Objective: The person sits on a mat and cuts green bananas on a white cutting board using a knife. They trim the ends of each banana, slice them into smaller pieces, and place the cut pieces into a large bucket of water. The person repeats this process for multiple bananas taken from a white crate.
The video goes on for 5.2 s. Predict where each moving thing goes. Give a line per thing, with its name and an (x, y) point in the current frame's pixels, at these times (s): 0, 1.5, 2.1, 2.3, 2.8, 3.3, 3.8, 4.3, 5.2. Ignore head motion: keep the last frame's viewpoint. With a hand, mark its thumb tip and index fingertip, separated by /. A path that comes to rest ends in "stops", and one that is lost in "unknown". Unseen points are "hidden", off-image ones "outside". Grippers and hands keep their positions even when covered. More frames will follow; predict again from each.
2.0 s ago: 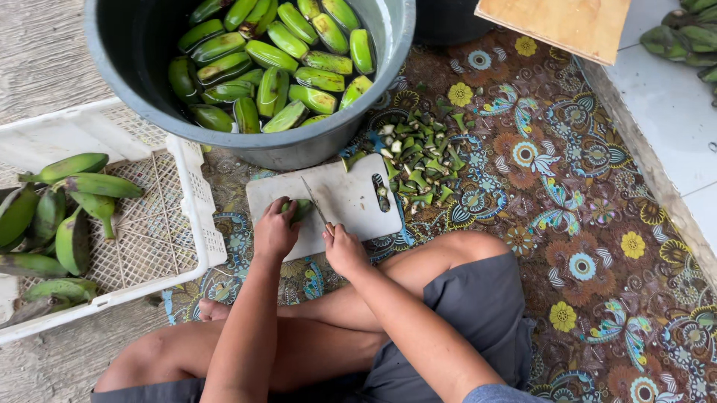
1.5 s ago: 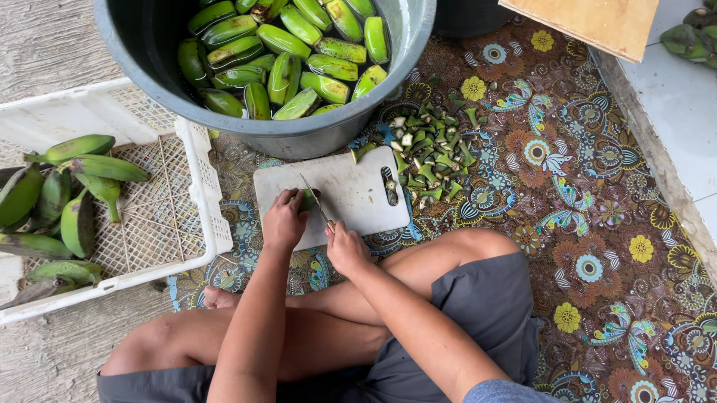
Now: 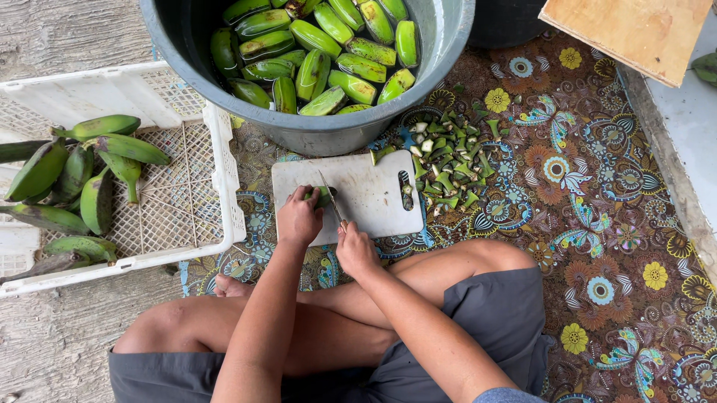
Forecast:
knife with wooden handle: (333, 201) (337, 211) (397, 177) (428, 165) outside outside outside outside outside
short green banana: (318, 197) (318, 197) (314, 192) (337, 190) (313, 58) (311, 103) stops
left hand: (321, 212)/(318, 191) (321, 211)/(317, 190) (319, 210)/(304, 174) (336, 208)/(337, 174) (310, 78)/(306, 36) (264, 40)/(268, 34) (323, 121)/(319, 115) (143, 44)/(141, 31) (144, 219)/(93, 212)
right hand: (345, 227)/(345, 234) (345, 235)/(351, 243) (374, 192)/(403, 198) (399, 188)/(413, 188) (389, 1)/outside (342, 31)/(357, 23) (349, 33)/(362, 24) (335, 42)/(350, 34) (327, 47)/(336, 47)

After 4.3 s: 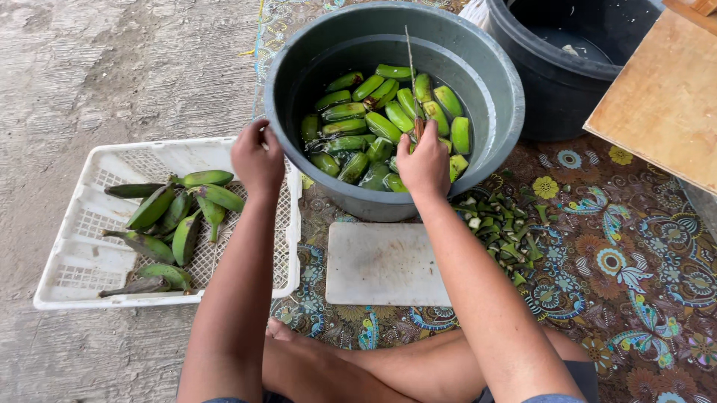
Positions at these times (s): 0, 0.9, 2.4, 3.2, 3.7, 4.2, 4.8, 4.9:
knife with wooden handle: (413, 87) (402, 93) (402, 91) (461, 195) (408, 267) (391, 267) stops
dark mottled green banana: (146, 245) (146, 245) (191, 199) (332, 251) (373, 270) stops
curved green banana with dark streak: (185, 238) (194, 231) (225, 263) stops
left hand: (268, 129)/(268, 121) (219, 258)/(182, 246) (216, 211)/(173, 210) (327, 272)/(330, 239) (369, 281)/(361, 255) (376, 275)/(376, 259) stops
right hand: (408, 137)/(420, 132) (400, 139)/(407, 139) (398, 137)/(406, 139) (448, 243)/(445, 235) (409, 295)/(414, 306) (396, 293)/(397, 302) stops

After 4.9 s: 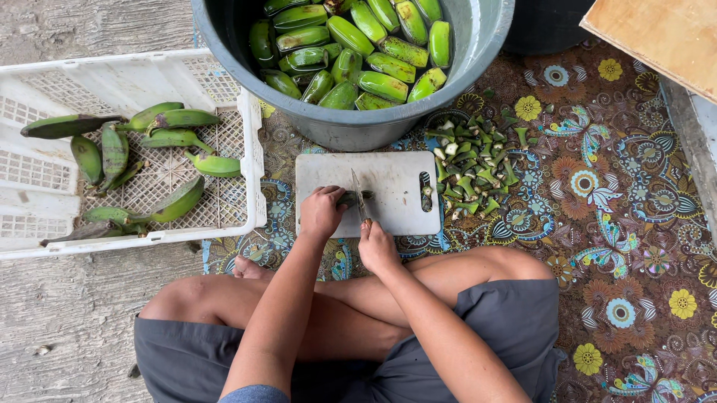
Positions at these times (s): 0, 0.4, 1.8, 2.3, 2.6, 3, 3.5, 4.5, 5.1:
knife with wooden handle: (360, 198) (361, 201) (356, 205) (353, 198) (354, 197) (354, 200) (355, 207) (374, 184) (360, 192)
dark mottled green banana: (345, 198) (346, 198) (340, 197) (340, 197) (340, 196) (340, 198) (342, 198) (320, 193) (336, 183)
left hand: (346, 208)/(344, 191) (345, 207)/(345, 190) (342, 205)/(341, 190) (344, 205)/(341, 190) (343, 205)/(341, 190) (344, 205)/(340, 190) (344, 207)/(339, 187) (324, 181)/(298, 167) (332, 192)/(336, 180)
right hand: (366, 223)/(366, 233) (368, 225)/(370, 236) (363, 228)/(366, 238) (360, 221)/(364, 230) (361, 223)/(366, 231) (358, 224)/(365, 233) (359, 231)/(361, 241) (372, 208)/(381, 216) (363, 221)/(367, 222)

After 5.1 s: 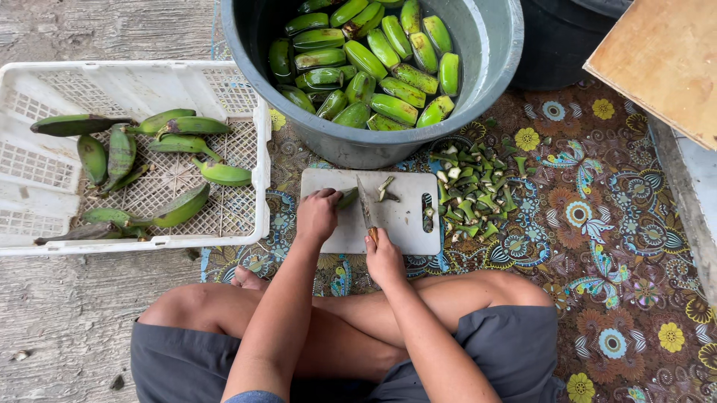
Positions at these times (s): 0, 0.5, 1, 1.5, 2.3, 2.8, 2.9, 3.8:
knife with wooden handle: (365, 209) (360, 208) (359, 207) (359, 209) (358, 211) (390, 203) (394, 204) (418, 201)
left hand: (337, 207)/(342, 196) (335, 208)/(345, 199) (334, 210)/(343, 198) (334, 210)/(344, 200) (336, 211)/(345, 198) (335, 215)/(334, 190) (339, 214)/(339, 186) (357, 208)/(347, 180)
right hand: (368, 238)/(370, 240) (366, 236)/(368, 241) (368, 234)/(366, 239) (369, 237)/(371, 237) (362, 234)/(365, 240) (389, 228)/(394, 232) (380, 228)/(400, 226) (416, 247)/(417, 258)

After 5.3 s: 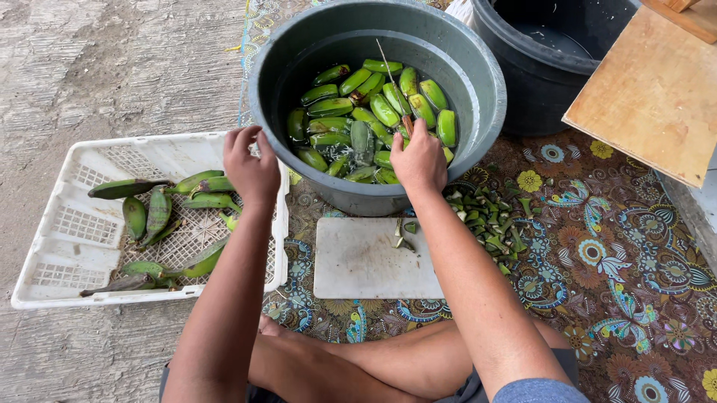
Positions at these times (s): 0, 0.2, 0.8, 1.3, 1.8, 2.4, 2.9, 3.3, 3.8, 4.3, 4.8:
knife with wooden handle: (395, 90) (392, 94) (382, 140) (374, 154) (375, 93) (433, 257) (455, 239) (438, 254) (372, 255) (372, 259) (383, 252)
curved green banana with dark streak: (204, 261) hidden hidden hidden (197, 184) (352, 251) (348, 259) (361, 259) (358, 260) (355, 258) (351, 252)
left hand: (257, 135)/(261, 130) (241, 198)/(239, 199) (234, 254)/(211, 240) (235, 262)/(208, 241) (218, 189)/(182, 173) (348, 269)/(347, 245) (339, 272)/(341, 251) (356, 273)/(356, 255) (357, 273)/(358, 257) (357, 270)/(358, 255) (350, 276)/(362, 273)
right hand: (400, 137)/(413, 130) (400, 138)/(413, 129) (395, 155)/(404, 163) (396, 162)/(403, 172) (378, 137)/(402, 122) (471, 290)/(464, 301) (464, 259)/(463, 261) (447, 275)/(458, 279) (371, 277)/(382, 287) (379, 284)/(382, 294) (386, 278)/(390, 288)

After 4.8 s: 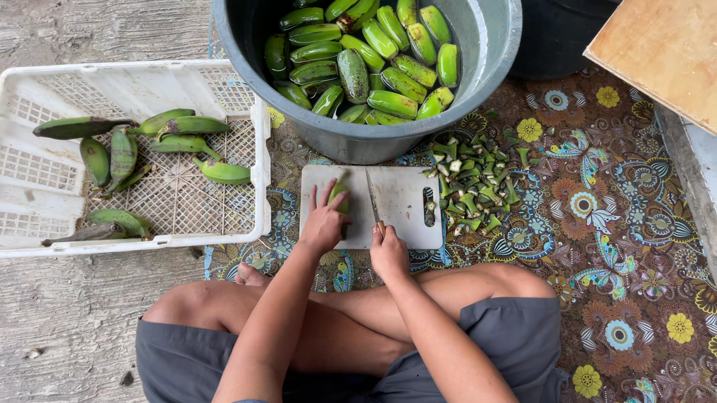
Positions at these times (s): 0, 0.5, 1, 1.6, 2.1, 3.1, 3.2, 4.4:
curved green banana with dark streak: (339, 200) (351, 201) (354, 200) (354, 200) (355, 202) (348, 200) (349, 195) (354, 206)
left hand: (338, 226)/(351, 223) (345, 218)/(347, 196) (349, 210)/(354, 201) (347, 212)/(355, 201) (346, 212)/(354, 202) (347, 208)/(351, 195) (349, 207)/(351, 194) (347, 213)/(355, 205)

